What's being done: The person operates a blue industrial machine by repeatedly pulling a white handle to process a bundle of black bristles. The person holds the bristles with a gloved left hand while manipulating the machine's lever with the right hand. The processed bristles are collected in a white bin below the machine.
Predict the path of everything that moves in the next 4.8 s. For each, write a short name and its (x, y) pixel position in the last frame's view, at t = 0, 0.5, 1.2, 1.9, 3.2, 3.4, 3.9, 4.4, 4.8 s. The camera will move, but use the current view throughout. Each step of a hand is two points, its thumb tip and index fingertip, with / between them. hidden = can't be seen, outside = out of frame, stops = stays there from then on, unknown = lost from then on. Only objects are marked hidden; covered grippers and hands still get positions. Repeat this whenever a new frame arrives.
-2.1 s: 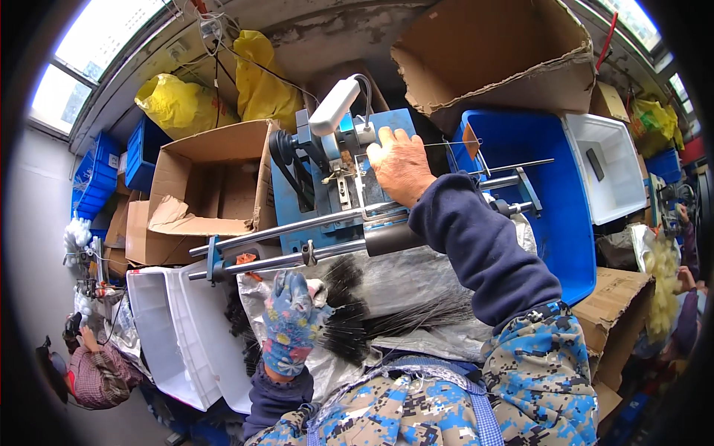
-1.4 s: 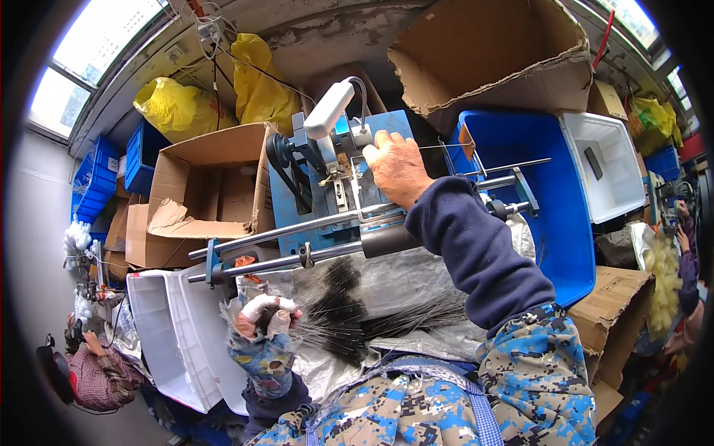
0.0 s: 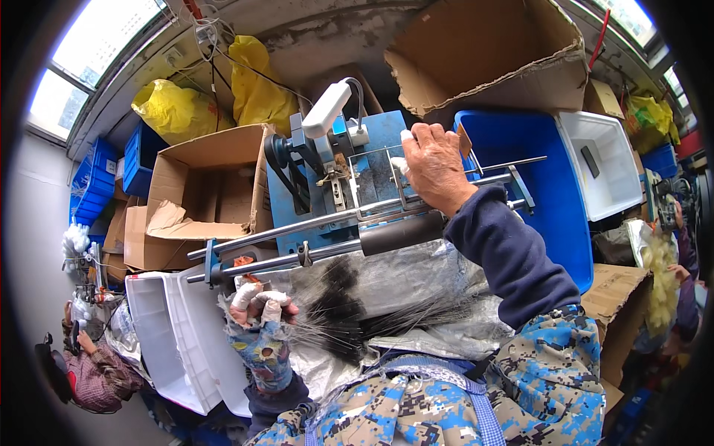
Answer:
bunch of thin wire-stemmed black brushes: (296, 321) (295, 323) (296, 323) (296, 323) (307, 319) (265, 330) (323, 317) stops
left hand: (274, 301)/(252, 280) (276, 309)/(255, 298) (350, 279)/(340, 266) (280, 306)/(260, 288) (290, 304)/(269, 284) (234, 321)/(212, 301) (324, 289)/(314, 274) (336, 284)/(326, 266) (335, 288)/(328, 268)
right hand: (404, 164)/(409, 142) (403, 290)/(392, 254) (379, 161)/(379, 157) (374, 159)/(375, 148) (414, 149)/(414, 136) (442, 197)/(436, 191) (393, 209)/(385, 199) (373, 161)/(374, 157) (370, 161)/(369, 157)

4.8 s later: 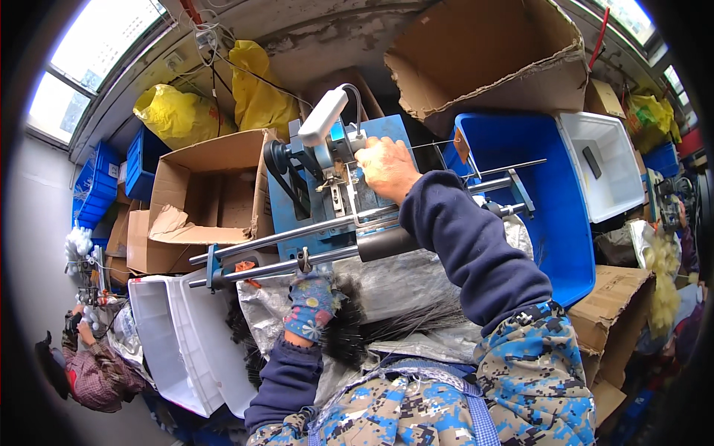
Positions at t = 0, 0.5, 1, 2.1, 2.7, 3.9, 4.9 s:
sliding metal carriage with dark roller grip: (387, 243) (392, 242) (337, 255) (394, 242) (394, 242) (391, 244) (388, 246)
bunch of thin wire-stemmed black brushes: (327, 322) (330, 321) (303, 334) (354, 337) hidden (290, 334) (300, 331)
left hand: (335, 293)/(328, 274) (329, 319)/(317, 281) (290, 326)/(281, 316) (348, 325)/(332, 304) (354, 303)/(343, 268) (259, 329)/(258, 307) (260, 314)/(266, 298)
right hand: (367, 166)/(366, 162) (382, 197)/(392, 162) (335, 208)/(346, 167) (366, 315)/(346, 285) (370, 167)/(368, 164) (382, 198)/(390, 160) (412, 159)/(409, 157)

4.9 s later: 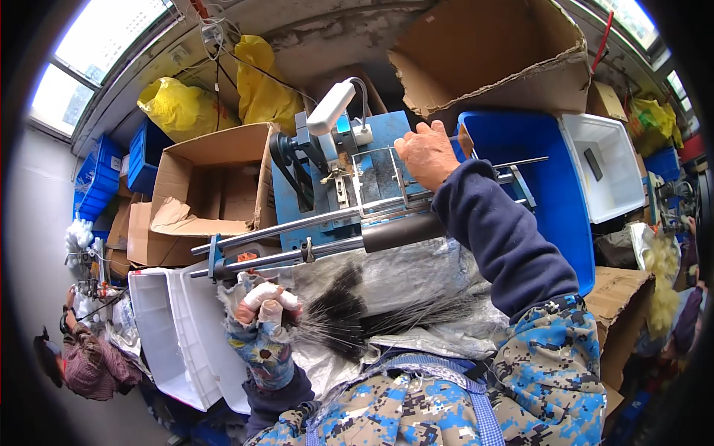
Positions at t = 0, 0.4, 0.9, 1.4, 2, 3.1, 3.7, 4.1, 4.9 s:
sliding metal carriage with dark roller grip: (403, 232) (403, 232) (403, 232) (403, 232) (403, 232) (403, 232) (395, 231) (357, 243) (387, 232)
bunch of thin wire-stemmed black brushes: (301, 321) (334, 320) (331, 323) (321, 322) (303, 319) (315, 315) (317, 313) (312, 317) (263, 327)
left hand: (262, 304)/(267, 289) (315, 316)/(314, 300) (329, 310)/(317, 276) (311, 308)/(303, 281) (297, 318)/(245, 282) (312, 313)/(282, 279) (309, 307)/(278, 275) (306, 310)/(273, 278) (228, 314)/(196, 296)
right hand: (411, 154)/(408, 152) (350, 328)/(337, 294) (374, 165)/(370, 160) (370, 163)/(367, 159) (368, 160)/(365, 161) (365, 163)/(364, 160) (384, 192)/(392, 154) (344, 196)/(357, 159) (435, 183)/(432, 185)

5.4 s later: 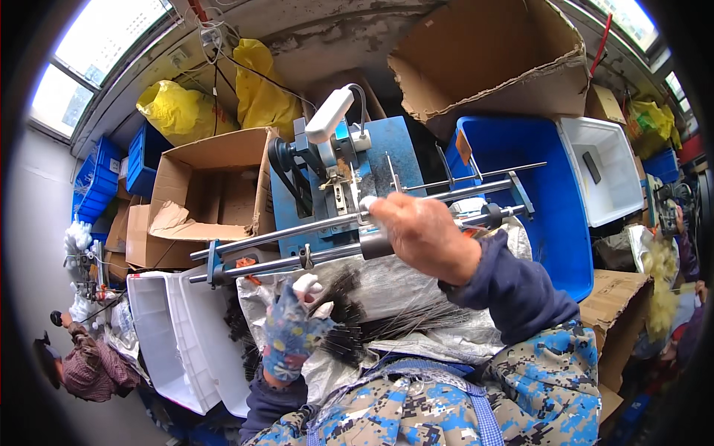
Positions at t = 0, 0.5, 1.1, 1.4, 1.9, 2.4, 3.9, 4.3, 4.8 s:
bunch of thin wire-stemmed black brushes: (330, 328) (328, 325) (333, 328) (335, 330) (332, 335) (284, 339) hidden (310, 304) (308, 310)
pile of black bristle brushes: (345, 311) (345, 311) (345, 311) (345, 311) (345, 311) (345, 311) (318, 295) (330, 295) (330, 295)
left hand: (324, 312)/(309, 280) (323, 309)/(320, 277) (328, 309)/(328, 296) (326, 309)/(327, 297) (321, 312)/(316, 299) (246, 330)/(225, 307) (301, 320)/(285, 282) (315, 315)/(303, 294) (314, 327)/(305, 306)
right hand: (382, 222)/(366, 208) (370, 168)/(370, 164) (371, 168)/(368, 164) (375, 165)/(375, 156) (367, 194)/(379, 162) (375, 188)/(383, 162) (403, 356)/(401, 350) (430, 320)/(424, 316) (375, 170)/(373, 165)

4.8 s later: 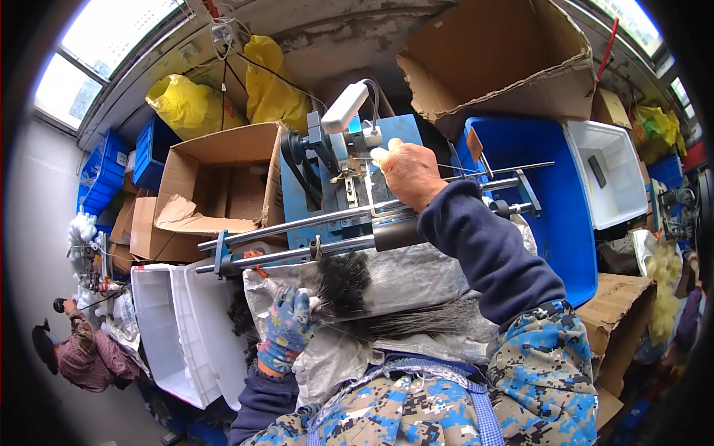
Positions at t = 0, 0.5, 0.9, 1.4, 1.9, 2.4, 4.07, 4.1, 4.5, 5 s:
sliding metal carriage with dark roller grip: (403, 233) (403, 233) (403, 233) (405, 234) (381, 238) (403, 233) (403, 233) (403, 233) (391, 236) (392, 236)
bunch of thin wire-stemmed black brushes: (315, 303) (287, 312) (309, 311) (316, 307) (302, 310) (291, 308) (313, 303) (312, 305) (295, 318) (292, 312)
left hand: (320, 320)/(312, 298) (279, 318)/(238, 293) (306, 318)/(282, 290) (309, 312)/(286, 285) (294, 313)/(274, 290) (271, 307)/(249, 284) (314, 321)/(303, 305) (311, 324)/(298, 307) (291, 338)/(240, 321) (287, 318)/(237, 288)
right hand: (386, 165)/(384, 160) (389, 163)/(387, 158) (386, 158)/(386, 153) (391, 186)/(402, 153) (377, 189)/(386, 166) (440, 170)/(438, 168) (386, 162)/(389, 149) (389, 164)/(393, 147) (378, 189)/(392, 155) (385, 191)/(394, 162)

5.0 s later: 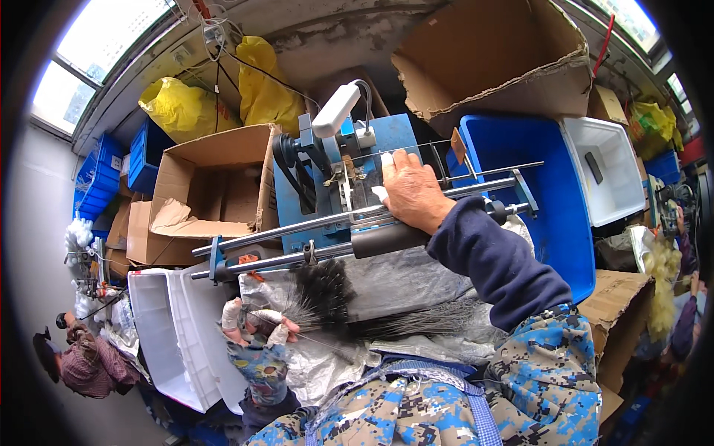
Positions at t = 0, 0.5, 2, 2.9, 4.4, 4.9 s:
sliding metal carriage with dark roller grip: (389, 239) (405, 236) (405, 236) (378, 242) (399, 237) (399, 237)
bunch of thin wire-stemmed black brushes: (289, 317) (269, 319) (291, 319) (290, 321) (316, 316) (291, 323)
left hand: (284, 322)/(233, 292) (249, 312)/(207, 289) (275, 319)/(263, 306) (278, 321)/(247, 300) (308, 311)/(300, 286) (280, 327)/(242, 298)
right hand: (383, 192)/(392, 163) (451, 221)/(445, 213) (386, 161)/(385, 150) (370, 193)/(380, 169) (385, 161)/(384, 158) (380, 160)/(377, 157)

